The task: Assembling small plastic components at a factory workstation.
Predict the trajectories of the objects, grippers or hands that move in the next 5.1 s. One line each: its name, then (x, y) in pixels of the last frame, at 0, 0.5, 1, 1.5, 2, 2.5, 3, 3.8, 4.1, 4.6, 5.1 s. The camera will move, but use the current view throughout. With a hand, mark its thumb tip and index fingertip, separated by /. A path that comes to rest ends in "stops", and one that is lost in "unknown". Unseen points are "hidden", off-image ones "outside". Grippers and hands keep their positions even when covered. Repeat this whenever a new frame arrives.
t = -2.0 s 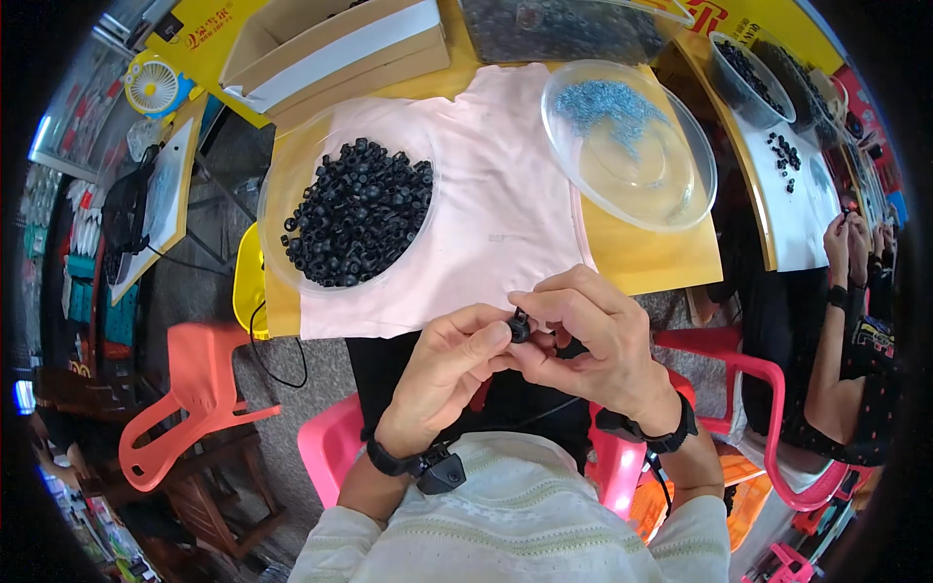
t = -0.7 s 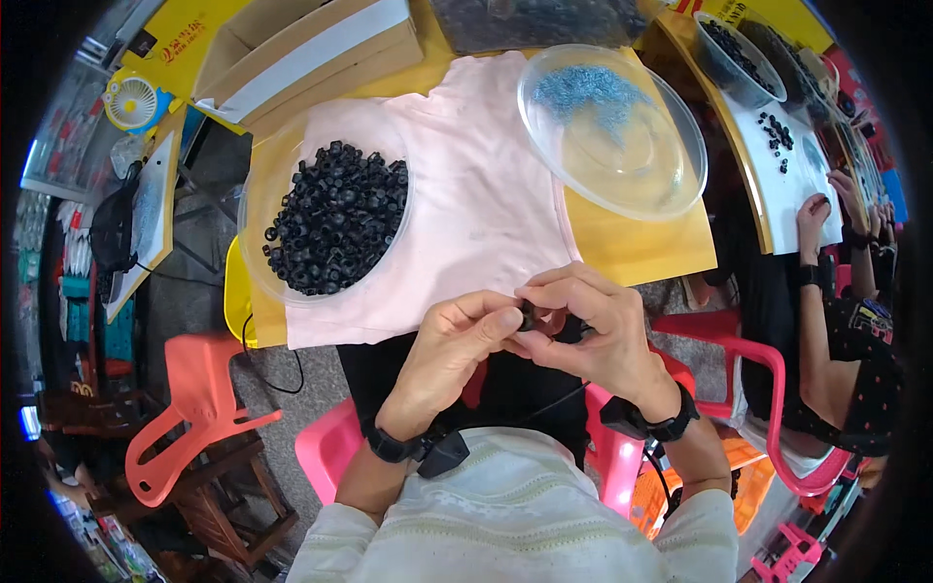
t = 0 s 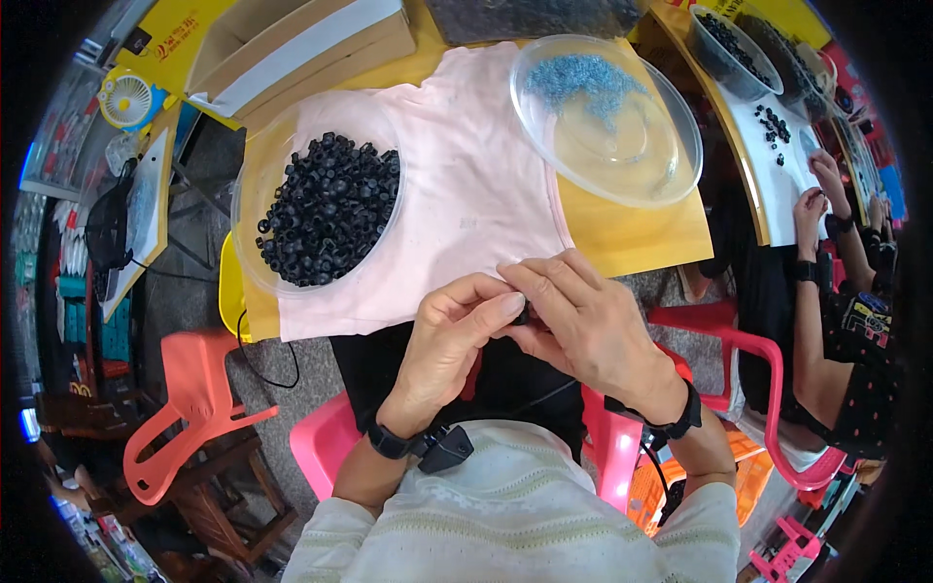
black plastic cord lock: (523, 312) (524, 326) (527, 320) outside hidden hidden hidden hidden hidden hidden hidden
left hand: (502, 295)/(520, 295) (505, 327)/(525, 323) (506, 323)/(530, 327) (286, 242)/(294, 230) (357, 202)/(356, 181) (373, 222)/(370, 198) (356, 225)/(351, 211) (338, 210)/(332, 191) (344, 211)/(332, 195) (341, 214)/(338, 190) (343, 214)/(329, 196)
right hand: (519, 333)/(515, 270) (523, 347)/(518, 302) (522, 337)/(516, 289) outside outside (487, 233)/(477, 218) (498, 241)/(497, 230) (498, 254)/(495, 240) (497, 261)/(497, 246) (500, 267)/(504, 251) (505, 274)/(505, 256)

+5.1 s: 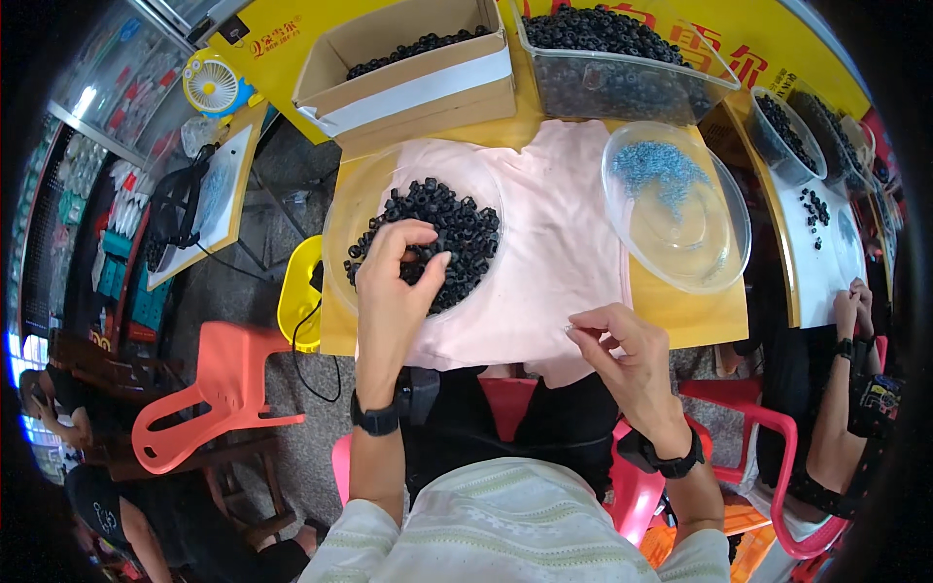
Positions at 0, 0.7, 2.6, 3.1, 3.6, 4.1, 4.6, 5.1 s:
round black plastic shell: (421, 257) (570, 350) (504, 326) (518, 347) (525, 359) (531, 367) (543, 364) (553, 356)
small black plastic plunger: hidden hidden hidden hidden (533, 223) (570, 289) (568, 296) (563, 346)
tiny metal spring: (570, 326) (594, 356) (506, 324) (522, 346) (529, 360) (535, 367) (547, 363) hidden
left hand: (442, 259)/(433, 240) (560, 358)/(566, 333) (491, 335)/(499, 316) (507, 351)/(515, 336) (517, 366)/(519, 349) (523, 376)/(524, 355) (531, 371)/(541, 350) (544, 371)/(548, 347)
right hand: (578, 337)/(581, 321) (600, 371)/(605, 351) (534, 311)/(519, 277) (487, 200)/(485, 195) (548, 226)/(543, 212) (597, 289)/(597, 281) (576, 298)/(574, 285) (573, 352)/(573, 337)

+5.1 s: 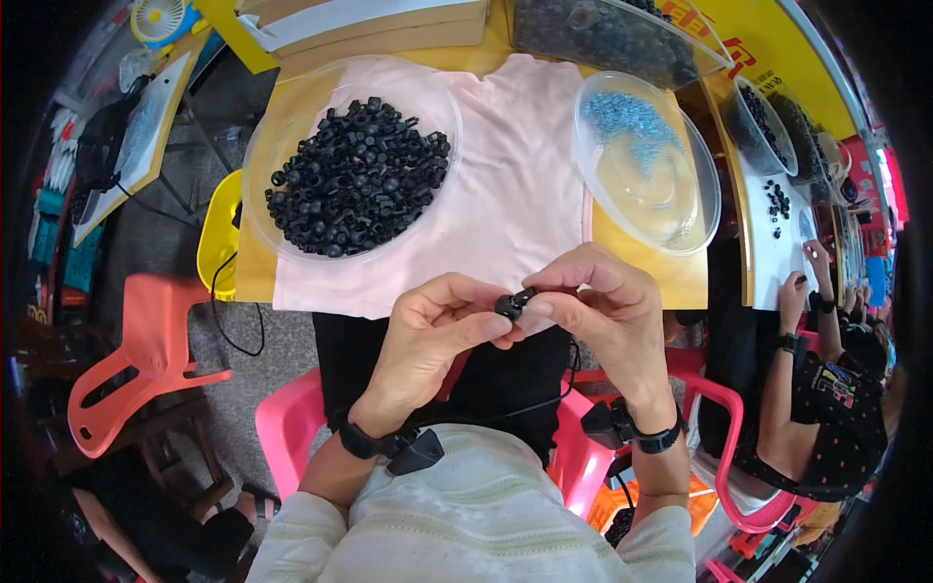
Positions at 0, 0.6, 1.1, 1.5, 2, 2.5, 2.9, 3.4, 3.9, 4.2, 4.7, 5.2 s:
round black plastic shell: (507, 308) (517, 313) (522, 303) (524, 300) (526, 307) (549, 306) (552, 313) (551, 302) (568, 232) (576, 185) outside hidden
small black plastic plunger: (523, 296) (530, 303) (538, 293) (536, 287) (537, 295) (555, 296) hidden hidden hidden hidden hidden hidden
left hand: (496, 324)/(501, 297) (508, 330)/(513, 306) (511, 312)/(516, 291) (509, 308)/(518, 292) (507, 311)/(515, 300) (527, 301)/(540, 293) (538, 306)/(549, 299) (539, 292)/(552, 301) (520, 312)/(538, 327) (452, 222)/(487, 225) (367, 148)/(373, 126) (367, 157)/(368, 141)
right hand: (536, 304)/(534, 286) (536, 312)/(538, 293) (545, 308)/(545, 293) (538, 311)/(546, 278) (534, 321)/(546, 285) (547, 323)/(562, 293) (549, 325)/(564, 295) (542, 322)/(552, 264) (512, 340)/(538, 325) (562, 202)/(576, 183) outside (652, 194)/(654, 188)

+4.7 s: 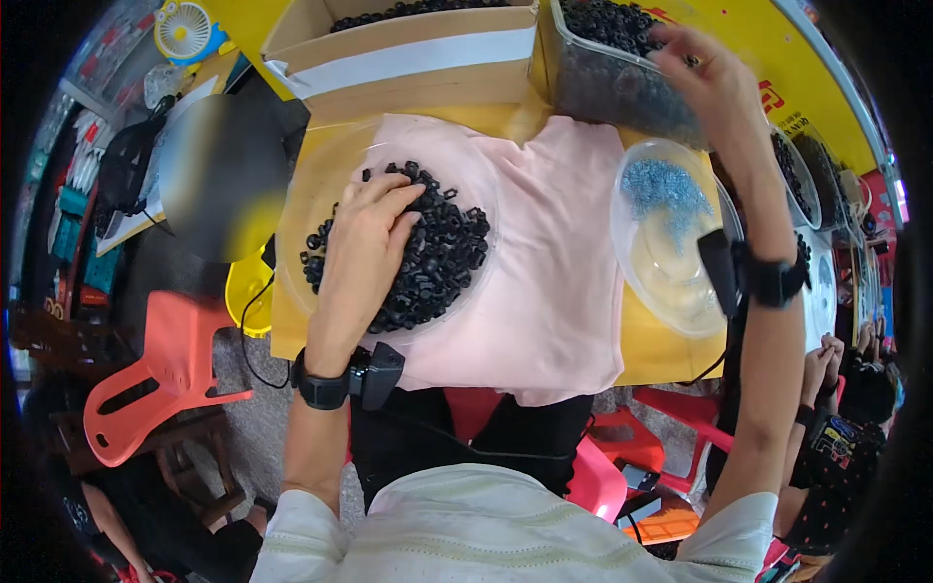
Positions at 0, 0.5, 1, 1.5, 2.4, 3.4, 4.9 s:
round black plastic shell: hidden hidden (500, 329) (515, 382) (486, 361) (464, 372) (565, 379)
left hand: (411, 215)/(416, 191) (411, 228)/(413, 210) (489, 342)/(499, 300) (496, 385)/(516, 352) (465, 361)/(483, 338) (449, 374)/(460, 353) (554, 394)/(559, 365)
right hand: (657, 61)/(658, 34) (686, 270)/(687, 263) (680, 273)/(682, 266) (585, 406)/(587, 379) (503, 390)/(495, 352) (481, 201)/(479, 193) (584, 386)/(592, 371)

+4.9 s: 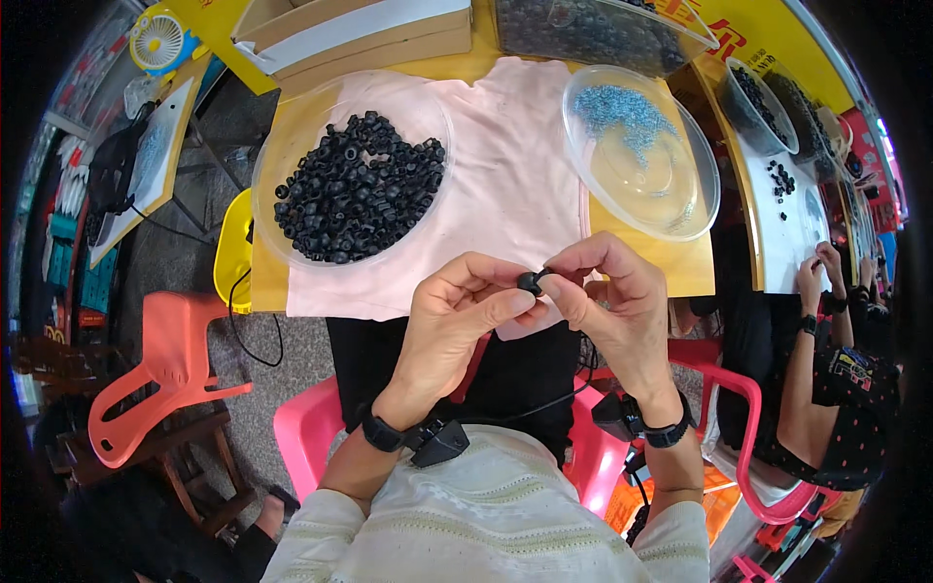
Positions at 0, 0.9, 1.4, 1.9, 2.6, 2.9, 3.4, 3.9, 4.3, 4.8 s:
round black plastic shell: (528, 284) (524, 287) (538, 284) (538, 283) (546, 297) (543, 294) hidden hidden hidden hidden
left hand: (518, 299)/(520, 271) (512, 298)/(520, 276) (519, 289)/(526, 276) (521, 290)/(528, 282) (528, 299)/(533, 298) (520, 290)/(529, 293) (309, 191)/(315, 184) (356, 202)/(355, 172) (357, 208)/(355, 180) (367, 206)/(360, 184)
right hand: (546, 283)/(553, 268) (549, 289)/(550, 270) (563, 279)/(559, 271) (554, 283)/(562, 266) (549, 312)/(561, 285) (540, 307)/(555, 291) outside (678, 151)/(678, 150) (668, 201)/(668, 191) (675, 188)/(677, 179)

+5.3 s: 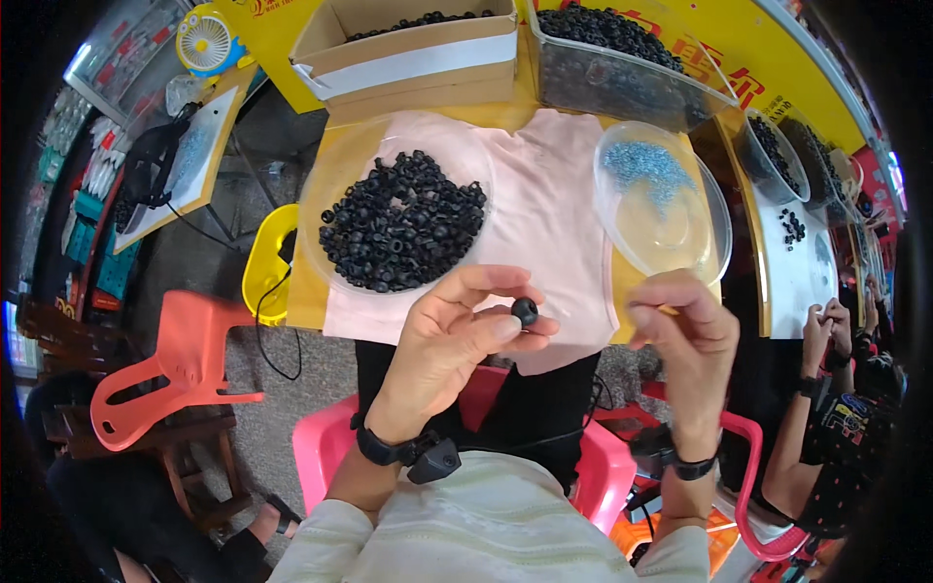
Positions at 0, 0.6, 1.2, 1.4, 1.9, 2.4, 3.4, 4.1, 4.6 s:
round black plastic shell: (525, 310) (551, 339) (552, 338) (546, 331) (512, 310) (529, 328) (548, 327) (552, 337) (554, 334)
tiny metal spring: hidden (575, 338) (566, 338) (552, 330) (516, 308) (534, 328) hidden hidden hidden
left hand: (505, 322)/(521, 279) (538, 356)/(542, 315) (538, 356)/(538, 319) (531, 341)/(534, 313) (498, 319)/(501, 297) (519, 337)/(516, 316) (536, 340)/(545, 314) (536, 339)/(547, 328) (536, 336)/(547, 326)
right hand: (633, 313)/(635, 292) (588, 348)/(591, 325) (569, 353)/(575, 331) (561, 344)/(563, 317) (514, 234)/(507, 218) (454, 179)/(464, 172) (585, 335)/(576, 312) (569, 338)/(565, 311) (568, 339)/(569, 313)

